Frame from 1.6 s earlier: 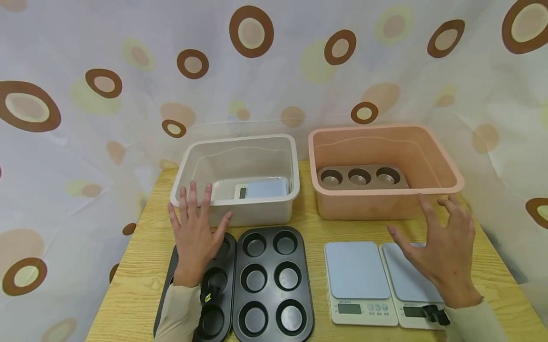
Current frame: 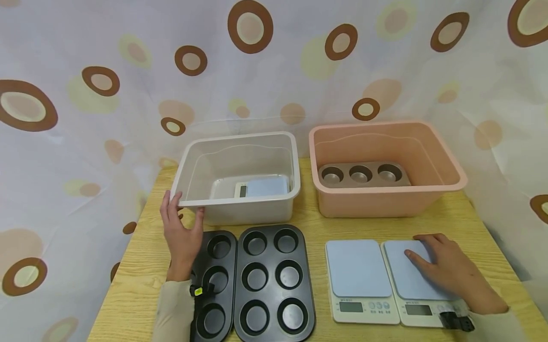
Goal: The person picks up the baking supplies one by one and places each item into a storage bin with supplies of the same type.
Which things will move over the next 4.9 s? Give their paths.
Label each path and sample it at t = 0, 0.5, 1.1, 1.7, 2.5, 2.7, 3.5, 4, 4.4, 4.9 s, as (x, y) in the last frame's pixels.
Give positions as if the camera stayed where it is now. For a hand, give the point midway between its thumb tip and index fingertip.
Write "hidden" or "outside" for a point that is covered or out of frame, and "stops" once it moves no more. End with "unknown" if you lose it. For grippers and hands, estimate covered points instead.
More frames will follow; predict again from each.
white kitchen scale with pale blue top: (417, 281) (419, 282) (424, 283) (432, 284) (438, 285) (439, 281) (437, 250) (426, 232) (411, 226) (385, 211)
right hand: (410, 241) (413, 247) (414, 247) (418, 246) (432, 245) (438, 242) (453, 218) (453, 207) (445, 200) (422, 188)

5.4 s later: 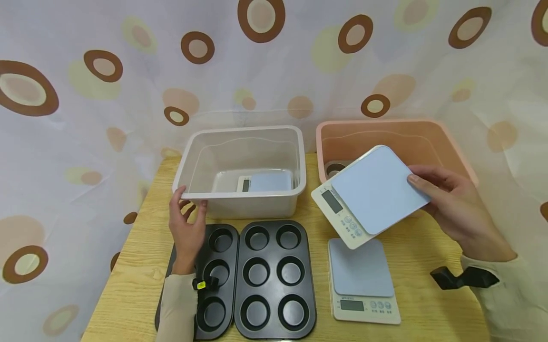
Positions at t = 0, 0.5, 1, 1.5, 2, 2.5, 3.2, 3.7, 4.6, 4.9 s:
white kitchen scale with pale blue top: (371, 196) (355, 175) (340, 167) (314, 154) (283, 148) (261, 152) (258, 162) (248, 181) stops
right hand: (409, 175) (396, 159) (379, 153) (350, 141) (317, 133) (291, 133) (275, 143) (280, 140) (299, 156) (303, 164)

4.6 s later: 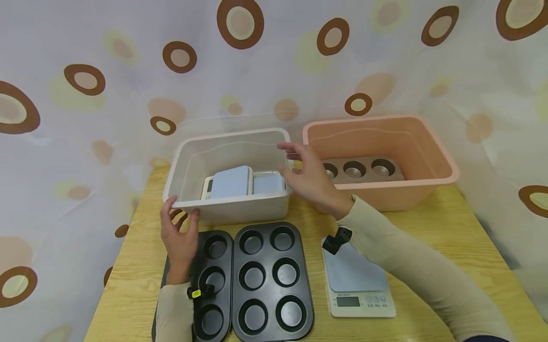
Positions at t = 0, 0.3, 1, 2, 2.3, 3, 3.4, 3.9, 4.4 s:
white kitchen scale with pale blue top: (358, 275) (358, 275) (358, 275) (358, 275) (356, 275) (357, 275) (360, 277) (360, 277) (349, 268)
right hand: (286, 158) (290, 165) (318, 213) (351, 237) (354, 240) (353, 243) (357, 240) (361, 239) (360, 230)

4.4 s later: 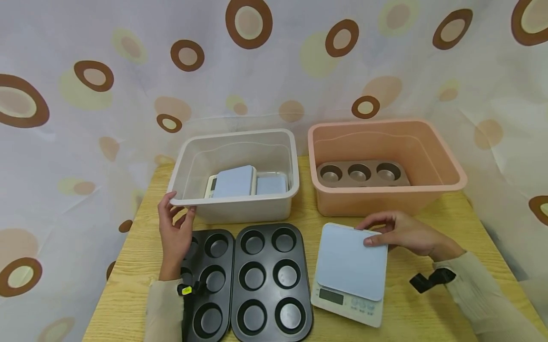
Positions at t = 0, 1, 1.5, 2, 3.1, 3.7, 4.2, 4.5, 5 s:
white kitchen scale with pale blue top: (350, 273) (326, 254) (318, 242) (305, 208) (267, 163) (249, 152) (241, 157) (237, 161) (235, 174)
right hand: (363, 234) (362, 240) (360, 232) (346, 207) (299, 162) (274, 152) (261, 152) (255, 155) (248, 161)

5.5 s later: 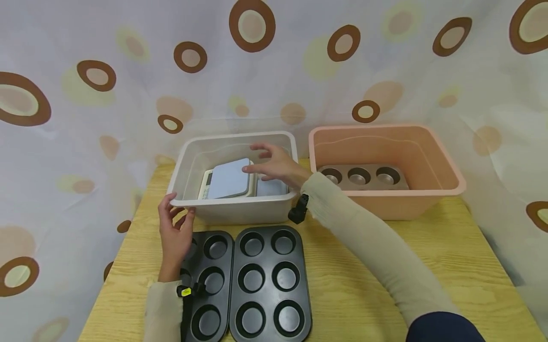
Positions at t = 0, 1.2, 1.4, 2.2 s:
left hand: (196, 198) (195, 199) (193, 201) (190, 223)
right hand: (254, 159) (298, 161) (308, 163) (350, 165)

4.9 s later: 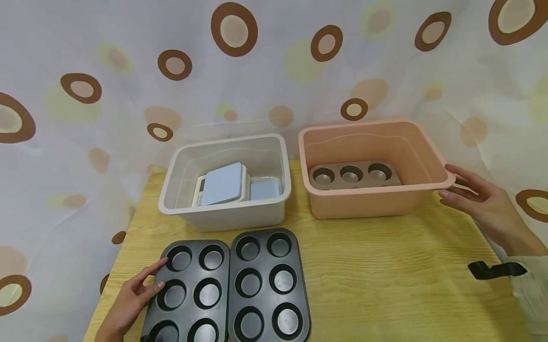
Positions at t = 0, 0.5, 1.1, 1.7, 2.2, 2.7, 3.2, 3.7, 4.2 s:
black six-cup muffin pan: (189, 294) (185, 298) (209, 285) (240, 278) (264, 282) (281, 281) (296, 270) (311, 233) (324, 200)
left hand: (178, 266) (172, 264) (193, 251) (223, 243) (249, 242) (270, 234) (288, 217) (303, 182) (315, 153)

